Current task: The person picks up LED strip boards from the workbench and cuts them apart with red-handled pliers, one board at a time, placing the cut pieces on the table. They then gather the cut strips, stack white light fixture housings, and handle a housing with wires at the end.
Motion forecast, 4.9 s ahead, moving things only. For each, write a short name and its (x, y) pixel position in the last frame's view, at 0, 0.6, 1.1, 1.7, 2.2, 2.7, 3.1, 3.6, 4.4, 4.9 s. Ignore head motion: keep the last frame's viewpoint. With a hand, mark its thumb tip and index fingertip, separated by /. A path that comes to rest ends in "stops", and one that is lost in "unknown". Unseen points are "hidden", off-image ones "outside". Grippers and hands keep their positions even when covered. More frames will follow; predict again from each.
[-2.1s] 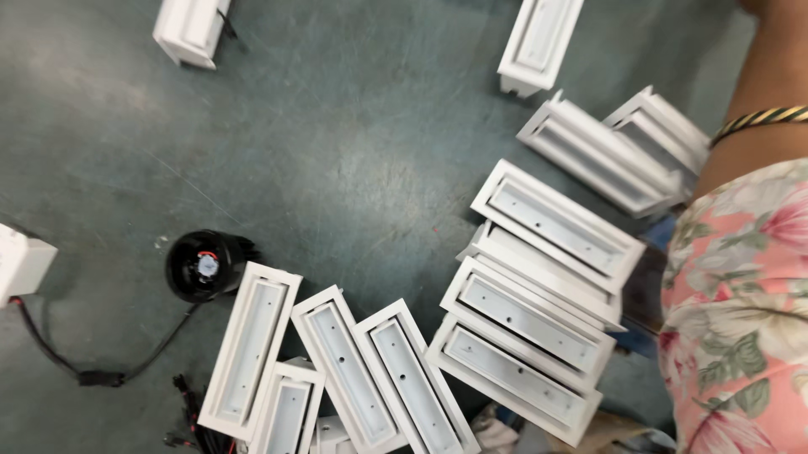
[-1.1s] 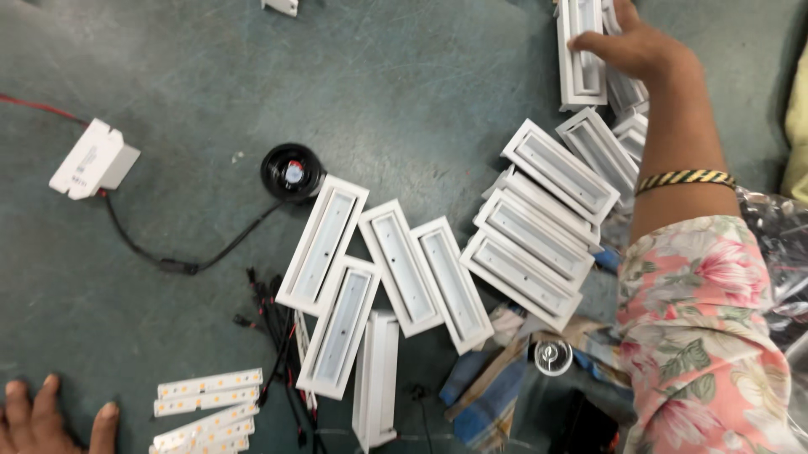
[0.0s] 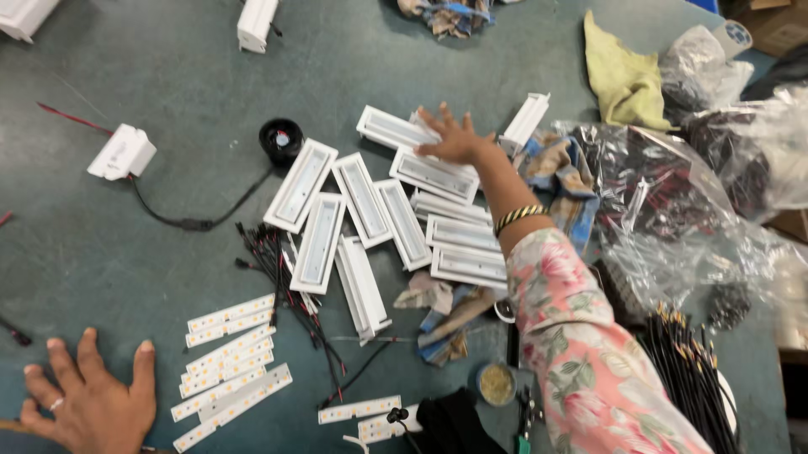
white LED strip board: (360, 409) (360, 409) (360, 409) (363, 397) (390, 377) (401, 381) (393, 416) (393, 416) (393, 416) (410, 424)
white LED strip board: (385, 422) (385, 422) (385, 422) (385, 422) (406, 422) (406, 427) (399, 434) stops
white LED strip board: (389, 433) (389, 433) (389, 433) (389, 433) (406, 439) (398, 446) (395, 453) stops
white LED strip board: (234, 411) (234, 411) (234, 411) (234, 411) (234, 411) (234, 411) (234, 411) (242, 402) (253, 389) (403, 448)
left hand: (141, 356)/(89, 349) (160, 345)/(155, 346) (176, 398)/(126, 381) outside/(370, 404) (382, 430)/(402, 398) (380, 417)/(398, 400) (374, 436)/(377, 429) (271, 389)/(268, 381) (227, 413)/(217, 405) (386, 398)/(386, 390)
right hand: (416, 150)/(420, 106) (473, 443)/(406, 404) outside outside/(445, 435) outside/(423, 433) outside/(418, 446) (429, 447)/(431, 413) (416, 425)/(423, 381) (350, 423)/(338, 411) (469, 419)/(468, 409)

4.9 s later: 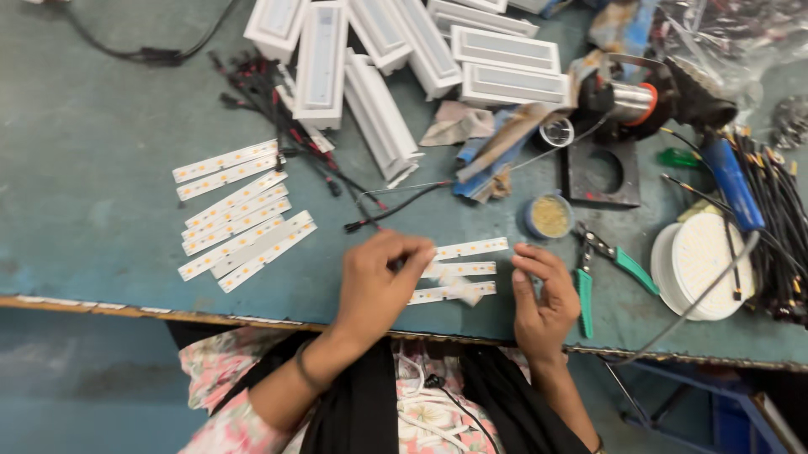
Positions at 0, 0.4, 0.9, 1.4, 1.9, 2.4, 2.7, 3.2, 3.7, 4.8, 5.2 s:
white light fixture housing: (321, 63) (321, 63) (321, 63) (321, 63) (325, 49) (250, 67) (259, 273) (271, 272) (380, 247) (410, 256) (378, 255)
white LED strip board: (465, 250) (458, 220) stops
white LED strip board: (460, 269) (459, 250) stops
white LED strip board: (456, 286) (447, 269) stops
black connector wire with red tip: hidden hidden hidden hidden hidden hidden (355, 167) (406, 138) (514, 227) (493, 361) (449, 384)
black connector wire with red tip: hidden hidden hidden hidden hidden hidden hidden (324, 246) (297, 248) stops
left hand: (424, 252)/(422, 247) (437, 214)/(430, 215) (330, 208)/(345, 187) (291, 235)/(289, 229) (359, 95)/(313, 41) (242, 118)/(245, 82) (241, 313)/(254, 264) (242, 318)/(283, 264) (343, 277)/(374, 247) (359, 286)/(407, 276) (332, 288)/(393, 272)
right hand: (516, 271)/(515, 259) (475, 255)/(475, 225) (466, 258)/(467, 229) (461, 250)/(455, 232) (456, 224)/(448, 219) (437, 198)/(431, 182) (361, 176)/(363, 168) (401, 142)/(402, 136) (503, 240)/(515, 221) (439, 318)/(463, 321) (420, 352)/(431, 334)

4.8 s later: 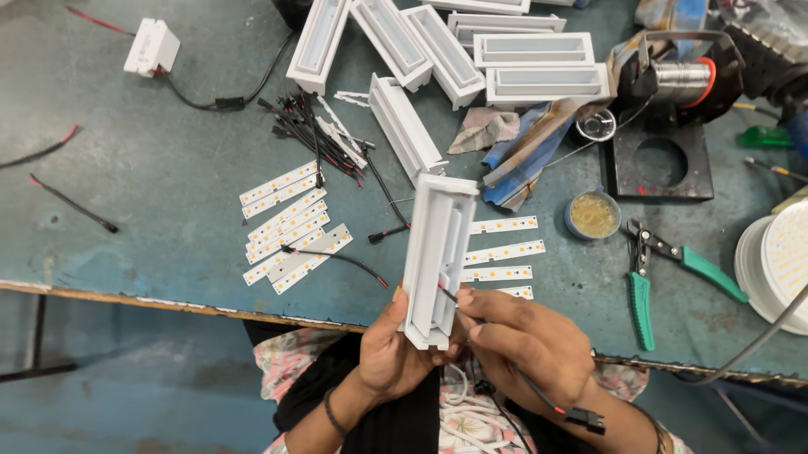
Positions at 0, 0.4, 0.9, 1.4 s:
white light fixture housing: (438, 261) (405, 261) (396, 270) (389, 269)
black connector wire with red tip: (518, 366) (471, 387) (480, 382) (464, 394)
left hand: (395, 291)/(444, 281) (370, 292)/(429, 278) (359, 302)/(425, 287) (352, 302)/(417, 283)
right hand: (464, 321)/(483, 323) (444, 354)/(451, 335) (446, 348)/(456, 330) (434, 366)/(442, 346)

